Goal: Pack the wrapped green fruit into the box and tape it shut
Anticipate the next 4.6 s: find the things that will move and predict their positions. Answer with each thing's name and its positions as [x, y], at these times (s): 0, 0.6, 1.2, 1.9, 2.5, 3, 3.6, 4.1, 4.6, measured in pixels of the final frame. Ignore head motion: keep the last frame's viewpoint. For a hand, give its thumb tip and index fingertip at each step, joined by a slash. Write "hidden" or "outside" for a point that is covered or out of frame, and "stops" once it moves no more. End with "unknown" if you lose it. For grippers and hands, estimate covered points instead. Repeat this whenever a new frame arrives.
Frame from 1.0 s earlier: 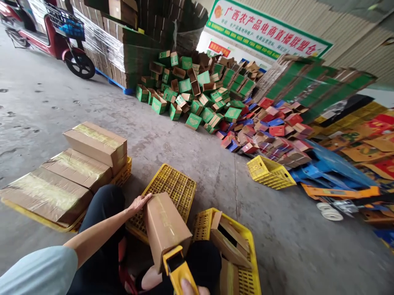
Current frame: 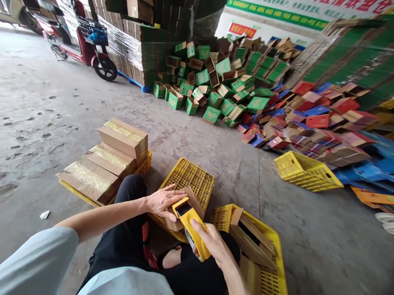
brown cardboard box: [183, 206] [182, 207] [184, 209] [184, 209] [183, 208] [181, 208] [177, 227] [175, 223] [176, 226]
yellow tape dispenser: [192, 227] [199, 238] [198, 241] [205, 250] [211, 259] [201, 253] [188, 227] [179, 213] [182, 220]
left hand: [176, 222]/[188, 195] [175, 225]/[188, 195] [174, 235]/[190, 209] [175, 239]/[192, 213] [181, 241]/[194, 216] [180, 190]/[180, 190] [171, 186]/[173, 197] [171, 189]/[176, 188] [171, 209]/[179, 196]
right hand: [192, 219]/[193, 235] [199, 230]/[201, 245] [197, 230]/[200, 246] [204, 240]/[206, 255] [212, 252]/[212, 267] [201, 244]/[201, 258] [187, 217]/[187, 231] [177, 200]/[176, 212] [180, 212]/[180, 225]

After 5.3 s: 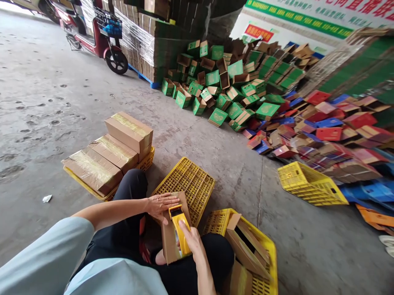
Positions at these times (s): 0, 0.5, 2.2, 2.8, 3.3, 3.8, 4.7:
brown cardboard box: [175, 226] [175, 223] [176, 212] [176, 210] [177, 204] [178, 200] [178, 200]
yellow tape dispenser: [180, 230] [184, 239] [184, 249] [183, 250] [185, 253] [182, 247] [183, 272]
left hand: [167, 224]/[180, 205] [167, 223]/[180, 204] [169, 224]/[183, 211] [168, 242]/[185, 219] [172, 226]/[185, 213] [170, 238]/[183, 216] [171, 237]/[183, 227]
right hand: [180, 218]/[179, 233] [184, 229]/[183, 245] [184, 233]/[180, 251] [184, 236]/[179, 254] [185, 238]/[182, 256] [183, 236]/[179, 251] [186, 258]/[178, 280]

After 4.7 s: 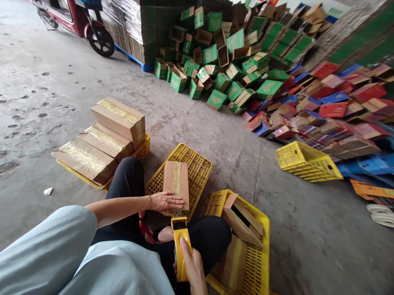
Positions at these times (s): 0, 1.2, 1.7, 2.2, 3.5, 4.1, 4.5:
brown cardboard box: [176, 185] [178, 203] [173, 200] [172, 194] [178, 182] [178, 179] [176, 185]
yellow tape dispenser: [182, 247] hidden [184, 221] [186, 210] [190, 229] stops
left hand: [170, 218]/[182, 209] [168, 165]/[166, 176] [175, 174]/[184, 172] [173, 201]/[187, 177] [170, 209]/[190, 187] [176, 201]/[190, 188] [179, 164]/[170, 174]

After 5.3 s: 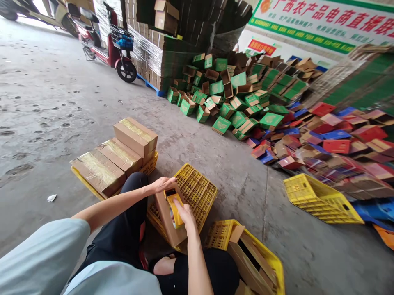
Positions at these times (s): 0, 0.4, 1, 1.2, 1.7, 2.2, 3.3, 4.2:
yellow tape dispenser: [175, 208] [174, 208] [176, 215] [176, 215] [181, 225] [185, 233] [189, 243] [193, 252]
left hand: [174, 178]/[174, 184] [169, 186]/[172, 183] [163, 209]/[172, 192] [160, 218]/[171, 195] [161, 222]/[172, 198] [162, 226]/[175, 203] [166, 242]/[180, 213] [169, 254]/[185, 224]
right hand: [175, 198]/[172, 209] [171, 196]/[170, 207] [176, 206]/[176, 218] [176, 206]/[176, 219] [179, 215]/[180, 228] [182, 221]/[182, 236] [188, 232]/[186, 247] [192, 241]/[193, 256]

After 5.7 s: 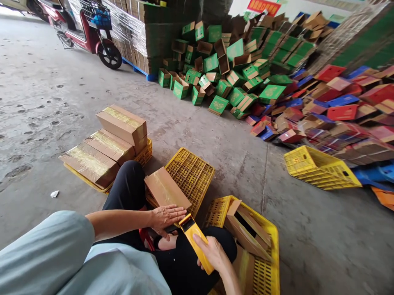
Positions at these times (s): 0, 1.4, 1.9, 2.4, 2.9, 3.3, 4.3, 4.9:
brown cardboard box: [167, 194] [167, 198] [168, 201] [169, 205] [169, 203] [171, 204] stops
yellow tape dispenser: [197, 243] [197, 241] [196, 241] [185, 221] [190, 229] [191, 236] [200, 254] [203, 254]
left hand: [171, 240]/[187, 215] [163, 171]/[161, 173] unknown
right hand: [194, 232]/[199, 247] [193, 231]/[197, 248] [192, 232]/[200, 250] [183, 210]/[189, 229] [188, 220]/[194, 236] [189, 227]/[192, 243] [198, 242]/[202, 255] [204, 249]/[206, 262]

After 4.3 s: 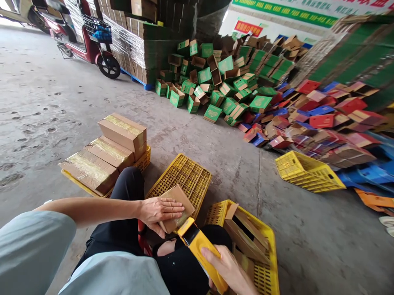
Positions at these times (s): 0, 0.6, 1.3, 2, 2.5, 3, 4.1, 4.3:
yellow tape dispenser: [202, 254] [204, 254] [196, 244] [174, 199] [174, 198] [180, 208] [184, 219] [184, 219]
left hand: [164, 242]/[184, 215] [171, 246]/[190, 219] [170, 186]/[172, 190] [161, 176]/[165, 178] [163, 195]/[169, 182] [164, 199]/[171, 184] [168, 220]/[179, 198] [168, 220]/[179, 199]
right hand: [200, 241]/[203, 255] [205, 248]/[207, 262] [191, 233]/[197, 250] [171, 194]/[174, 205] [172, 191]/[174, 202] [178, 203]/[180, 213] [183, 211]/[184, 224] [183, 213]/[184, 225]

